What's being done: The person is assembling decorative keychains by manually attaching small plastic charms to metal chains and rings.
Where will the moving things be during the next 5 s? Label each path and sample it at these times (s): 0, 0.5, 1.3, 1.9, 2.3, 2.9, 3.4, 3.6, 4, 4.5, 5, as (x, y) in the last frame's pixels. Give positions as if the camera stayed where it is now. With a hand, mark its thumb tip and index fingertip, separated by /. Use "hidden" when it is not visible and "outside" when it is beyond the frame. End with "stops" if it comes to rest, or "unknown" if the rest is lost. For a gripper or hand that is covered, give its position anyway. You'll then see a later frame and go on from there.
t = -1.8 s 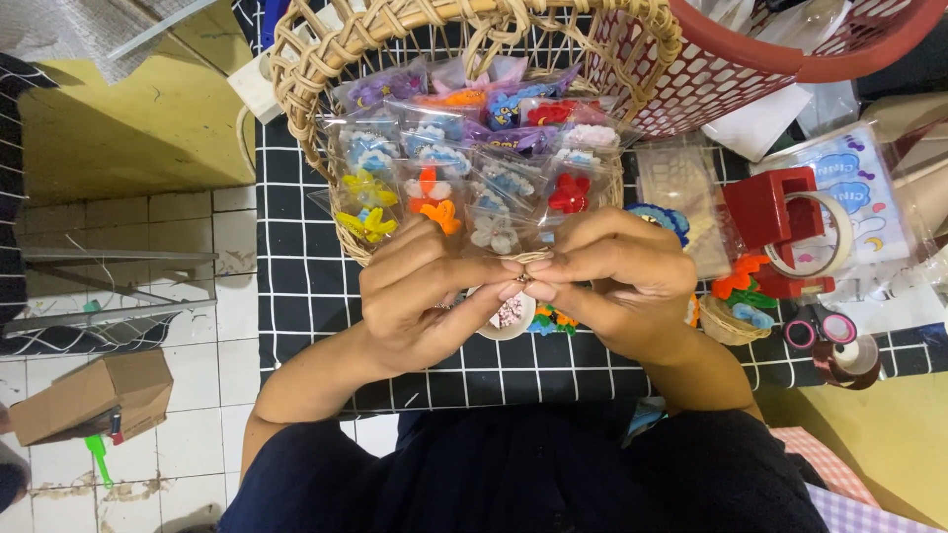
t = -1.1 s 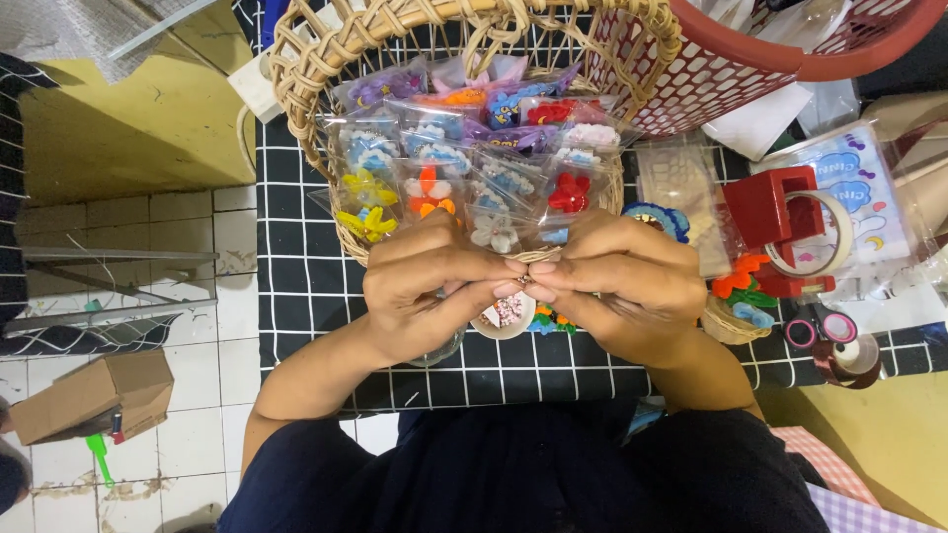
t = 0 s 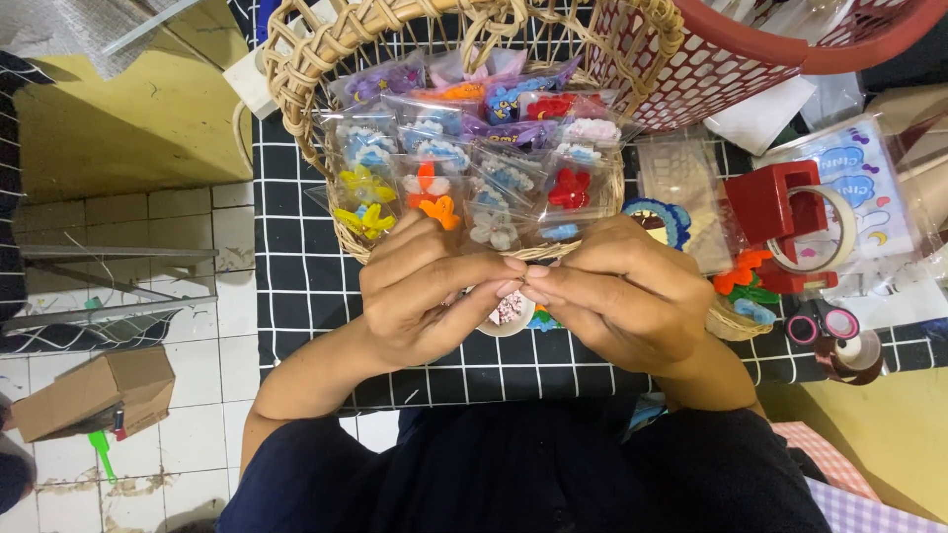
orange flower charm with green leaves: hidden hidden (575, 299) (575, 299) (575, 299) (583, 299) (586, 292) (580, 289) (585, 279) (593, 270) (594, 280)
silver ball chain: (523, 272) (522, 271) (559, 247) (574, 264) (570, 270) (605, 274) (635, 242) (610, 256) (604, 264) (585, 286) (580, 292)
left hand: (512, 278)/(513, 260) (502, 273)/(513, 261) (522, 256)/(541, 254) (561, 276)/(573, 276) (566, 318)/(566, 300) (541, 287)/(543, 306) (554, 299)/(553, 272) (555, 299)/(560, 268) (562, 318)/(566, 283) (568, 327)/(556, 295) (564, 331)/(581, 268)
right hand: (526, 288)/(535, 273) (537, 275)/(535, 262) (619, 240)/(612, 234) (594, 241)/(600, 236) (599, 266)/(588, 262) (607, 244)/(594, 243) (631, 256)/(631, 211) (600, 267)/(597, 224) (596, 276)/(602, 236) (582, 303)/(579, 263) (578, 304)/(568, 272)

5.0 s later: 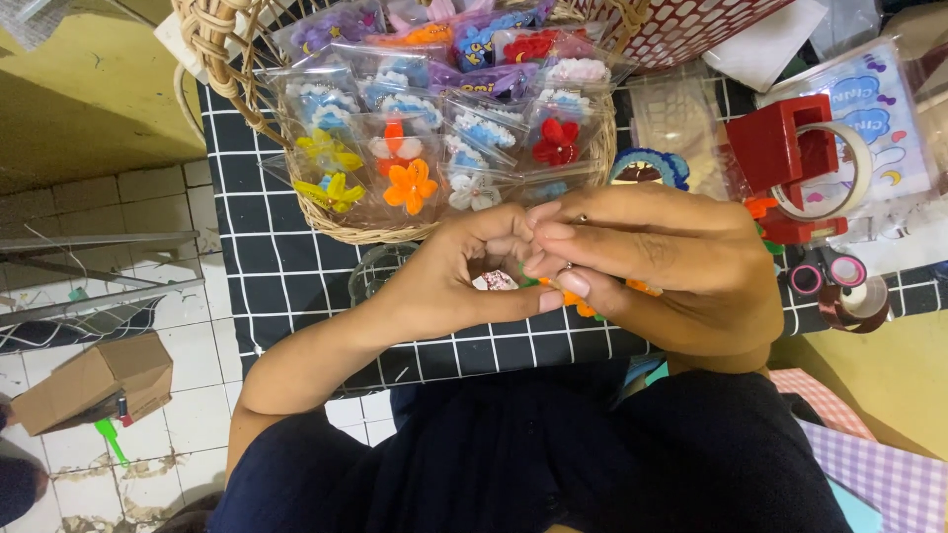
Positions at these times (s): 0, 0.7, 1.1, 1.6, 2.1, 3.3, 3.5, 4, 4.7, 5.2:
silver ball chain: (569, 264) hidden hidden hidden hidden (547, 238) (546, 236) (548, 239) (550, 243) hidden
left hand: (555, 304)/(571, 234) (557, 298)/(556, 262) (540, 277)/(550, 256) (515, 249)/(520, 238) (516, 251)/(517, 239) (532, 261)/(524, 240) (533, 259)/(523, 242) (535, 266)/(528, 250) (536, 261)/(528, 243) (535, 275)/(531, 261)
right hand: (568, 277)/(555, 243) (565, 264)/(555, 233) (569, 279)/(547, 253) (587, 272)/(586, 282) (541, 268)/(558, 257) (562, 232)/(554, 242) (561, 236)/(554, 238) (558, 242)/(551, 237) (568, 240)/(554, 240) (561, 241)/(544, 239)

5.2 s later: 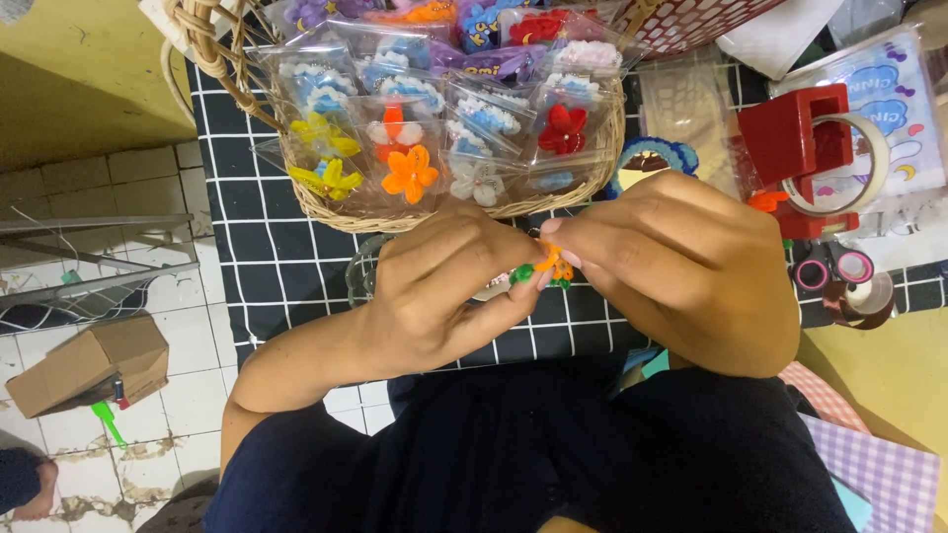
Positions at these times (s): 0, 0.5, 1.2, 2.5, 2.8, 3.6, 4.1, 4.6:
orange flower charm with green leaves: (547, 259) (553, 256) (550, 256) (534, 260) (520, 277) (509, 241) (502, 219) (502, 237)
silver ball chain: hidden hidden hidden (549, 239) (539, 238) (556, 208) (532, 217) (521, 219)
left hand: (542, 273)/(538, 258) (537, 250)/(552, 232) (536, 249)/(550, 248) (473, 259)/(486, 259) (471, 233)/(478, 240) (516, 228)/(528, 210) (495, 220)/(508, 220) (499, 219)/(485, 213)
right hand: (569, 237)/(551, 235) (574, 234)/(561, 238) (574, 250)/(561, 255) (630, 196)/(611, 194) (601, 207)/(571, 215) (584, 191)/(603, 147) (545, 223)/(561, 207) (522, 236)/(537, 210)

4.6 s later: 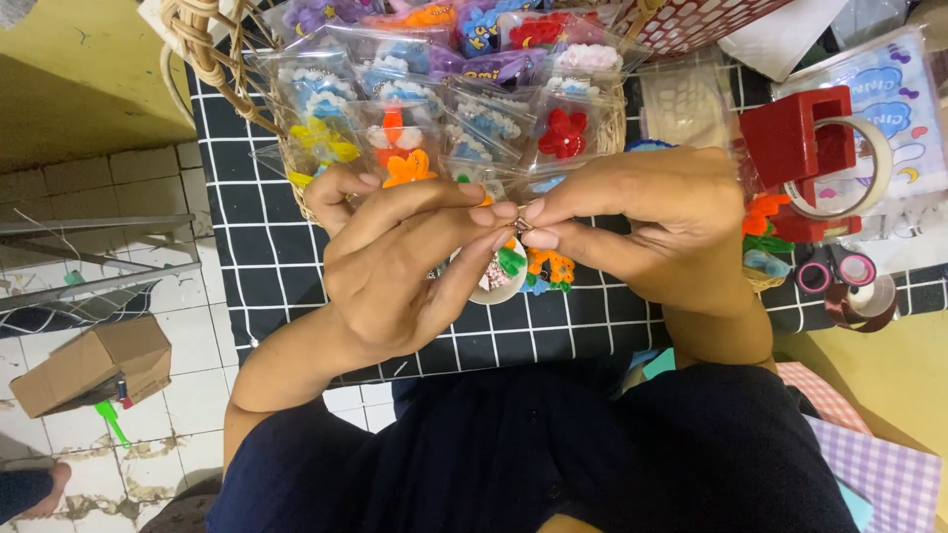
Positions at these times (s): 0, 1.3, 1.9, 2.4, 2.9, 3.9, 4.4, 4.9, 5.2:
orange flower charm with green leaves: (502, 241) (540, 266) (611, 244) (636, 203) (659, 165) (659, 165) (659, 165) (670, 179) (580, 221)
silver ball chain: (521, 224) (535, 245) hidden hidden hidden hidden hidden hidden hidden
blue fuzzy-framed round mirror: (647, 147) (647, 147) (647, 147) (647, 147) (695, 160) (708, 128) (692, 121) (697, 142) (697, 142)
left hand: (499, 223)/(485, 218) (522, 244)/(527, 235) (451, 209)/(449, 187) (417, 213)/(416, 194) (392, 202)/(389, 189) (378, 213)/(376, 200) (377, 216)/(374, 203) (407, 205)/(408, 195) (519, 249)/(531, 191)
right hand: (523, 240)/(538, 213) (562, 243)/(538, 243) (638, 248)/(611, 249) (672, 221)/(705, 196) (679, 175)/(694, 157) (678, 147)/(680, 146) (664, 174)/(679, 159) (649, 199)/(686, 185) (570, 254)/(593, 207)

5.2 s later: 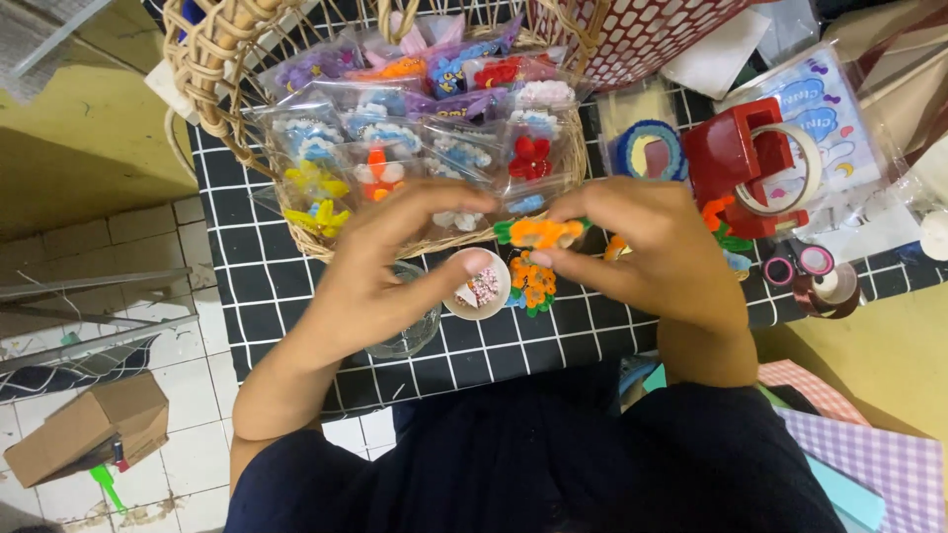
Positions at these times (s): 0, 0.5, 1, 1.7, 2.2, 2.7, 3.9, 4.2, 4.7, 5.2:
orange flower charm with green leaves: (541, 232) (512, 233) (495, 227) (435, 194) (446, 193) (441, 192) (413, 163) (398, 152) (384, 194) (455, 236)
silver ball chain: hidden hidden hidden hidden hidden hidden hidden (411, 305) (492, 261) (533, 244)
left hand: (486, 259)/(490, 208) (495, 247)/(502, 213) (500, 239)/(511, 224) (435, 201)/(435, 191) (445, 205)/(443, 190) (438, 201)/(440, 185) (409, 171)/(410, 161) (393, 155)/(393, 144) (412, 196)/(386, 188) (453, 271)/(465, 278)
right hand: (536, 263)/(552, 220) (527, 241)/(520, 215) (514, 238)/(513, 218) (427, 316)/(415, 311) (407, 323)/(393, 320) (408, 316)/(400, 319) (420, 306)/(418, 306) (424, 300)/(409, 303) (498, 260)/(488, 257) (537, 247)/(523, 232)

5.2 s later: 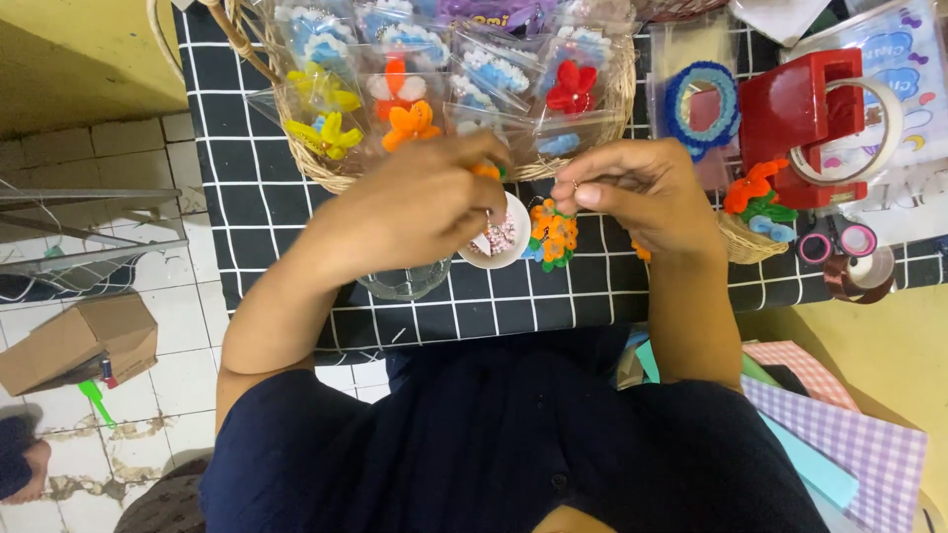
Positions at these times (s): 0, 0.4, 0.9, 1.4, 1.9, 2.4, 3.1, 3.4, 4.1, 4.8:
orange flower charm with green leaves: (486, 172) (489, 172) (492, 172) (497, 172) (488, 174) (490, 182) (494, 180) (496, 168) (501, 162) (571, 187)
silver ball chain: (570, 190) (582, 179) (583, 173) (586, 202) (547, 219) (556, 219) (554, 207) (553, 208) (580, 176) (664, 130)
left hand: (479, 211)/(490, 221) (493, 223)/(498, 230) (494, 218)/(506, 217) (533, 212)/(534, 203) (535, 219)/(542, 199) (542, 220)/(545, 200) (548, 211)/(550, 195) (541, 209)/(549, 192) (519, 197)/(545, 140) (550, 213)/(577, 166)
right hand: (575, 194)/(562, 175) (585, 183)/(577, 153) (588, 174)/(585, 155) (598, 202)/(594, 195) (568, 222)/(569, 216) (570, 221)/(567, 218) (565, 208)/(565, 204) (563, 210)/(562, 207) (588, 183)/(591, 159) (646, 159)/(671, 84)

